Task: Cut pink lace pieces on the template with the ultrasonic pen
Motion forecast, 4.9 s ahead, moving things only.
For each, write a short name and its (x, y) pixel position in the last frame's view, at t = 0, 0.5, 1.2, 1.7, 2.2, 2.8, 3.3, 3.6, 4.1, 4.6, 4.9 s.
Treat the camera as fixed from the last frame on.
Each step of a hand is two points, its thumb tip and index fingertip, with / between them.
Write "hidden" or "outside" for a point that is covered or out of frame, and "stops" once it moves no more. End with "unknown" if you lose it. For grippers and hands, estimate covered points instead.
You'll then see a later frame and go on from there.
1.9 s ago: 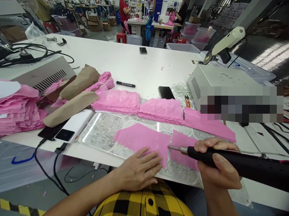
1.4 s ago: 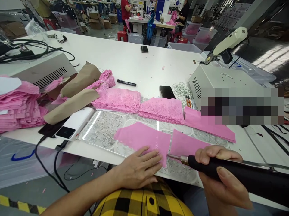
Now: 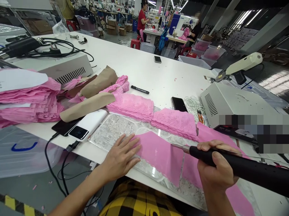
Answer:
black ultrasonic pen: (237, 166) (220, 154) (195, 139) (190, 136) (193, 136) (194, 135) (187, 137) (182, 138) (175, 140) (178, 142) (170, 143)
left hand: (137, 157)/(142, 146) (132, 157)/(137, 146) (129, 159)/(133, 146) stops
right hand: (212, 154)/(218, 150) (197, 143)/(202, 140) (174, 131)/(178, 128) (171, 129)/(176, 128) (176, 130)/(180, 126) (176, 128)/(180, 126) (172, 131)/(176, 127) (166, 132)/(171, 128) (163, 134)/(167, 130) (161, 134)/(166, 130) (153, 135)/(156, 131)

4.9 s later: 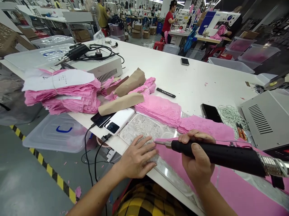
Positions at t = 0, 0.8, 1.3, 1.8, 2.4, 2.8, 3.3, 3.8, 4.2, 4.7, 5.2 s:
black ultrasonic pen: (217, 155) outside outside outside outside hidden hidden hidden hidden hidden hidden
left hand: (155, 162)/(158, 152) (150, 154)/(162, 151) (229, 196)/(235, 190) (237, 205)/(238, 190) (237, 202)/(240, 191) (231, 195)/(241, 191) (231, 196)/(241, 193) (230, 194)/(242, 191) stops
right hand: (192, 142)/(196, 138) outside outside outside outside outside outside unknown

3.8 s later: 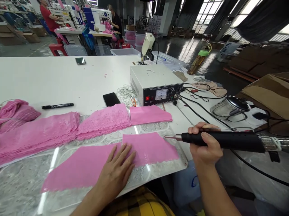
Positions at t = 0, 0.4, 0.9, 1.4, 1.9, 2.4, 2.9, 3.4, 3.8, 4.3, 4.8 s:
black ultrasonic pen: (221, 140) (243, 155) (245, 155) (251, 160) (249, 159) (238, 153) (227, 147) (217, 141) (212, 139) (194, 135) (187, 133)
left hand: (130, 163)/(136, 152) (130, 163)/(136, 152) (130, 163)/(136, 152) (130, 162)/(136, 152) (130, 162)/(136, 152) (129, 163)/(136, 152) (129, 163)/(136, 153) (130, 164)/(136, 154) (130, 164)/(136, 154) (130, 172)/(134, 161) (133, 177)/(135, 164)
right hand: (201, 135)/(203, 130) (218, 147)/(221, 143) (219, 147)/(222, 144) (224, 150)/(226, 147) (223, 151)/(224, 148) (216, 146)/(219, 142) (203, 141)/(207, 138) (195, 137)/(199, 132) (192, 135)/(196, 131) (176, 131)/(180, 126) (170, 130)/(173, 127)

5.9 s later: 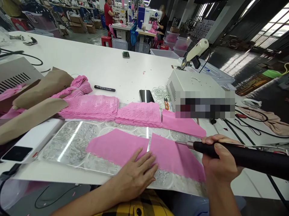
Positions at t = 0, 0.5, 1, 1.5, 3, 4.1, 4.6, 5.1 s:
black ultrasonic pen: (239, 156) (228, 150) (224, 148) (206, 150) (204, 154) hidden hidden (235, 184)
pink lace piece: (177, 157) (177, 157) (177, 157) (177, 157) (177, 157) (176, 156) (170, 148) (139, 145)
left hand: (155, 177)/(158, 167) (156, 179)/(159, 169) (155, 178)/(158, 169) (154, 186)/(156, 177) (155, 186)/(156, 176) (207, 194)/(198, 193) (202, 170)/(201, 172) (119, 129)/(113, 132)
right hand: (214, 146)/(220, 144) (202, 141)/(208, 137) (200, 139)/(204, 137) (186, 142)/(192, 138) (187, 149)/(189, 145) unknown

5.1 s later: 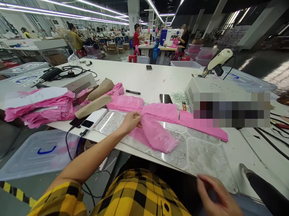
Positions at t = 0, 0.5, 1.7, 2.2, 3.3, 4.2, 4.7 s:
pink lace piece: (139, 136) (139, 136) hidden hidden hidden hidden (150, 135)
pink lace piece: (158, 134) (153, 135) (146, 135) (146, 134) (145, 134) (146, 135) (147, 132)
left hand: (146, 116)/(141, 117) (142, 119)/(138, 120) (125, 128)/(126, 128) (128, 126)/(129, 126) (125, 127)/(127, 127) (124, 132)/(129, 130) (123, 127)/(125, 130)

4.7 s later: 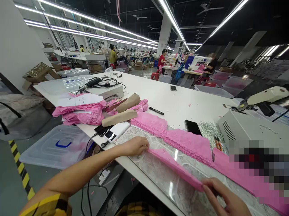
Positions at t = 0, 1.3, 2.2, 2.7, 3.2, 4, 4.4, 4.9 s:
pink lace piece: (175, 166) (152, 119) (149, 119) stops
thin pink lace piece: hidden hidden (184, 137) (184, 137) (183, 136) (166, 166) stops
left hand: (145, 148)/(147, 153) (143, 123)/(143, 124) (173, 136)/(172, 132) (173, 136)/(172, 131) (173, 132)/(173, 131) (150, 147)/(149, 150) (170, 136)/(170, 132) (174, 133)/(174, 134)
right hand: (201, 187)/(200, 188) (179, 133)/(175, 133) (195, 151)/(191, 148) (190, 146)/(188, 146) (194, 143)/(189, 139) (184, 162)/(179, 160) (178, 143)/(176, 140) (175, 135)/(174, 132)

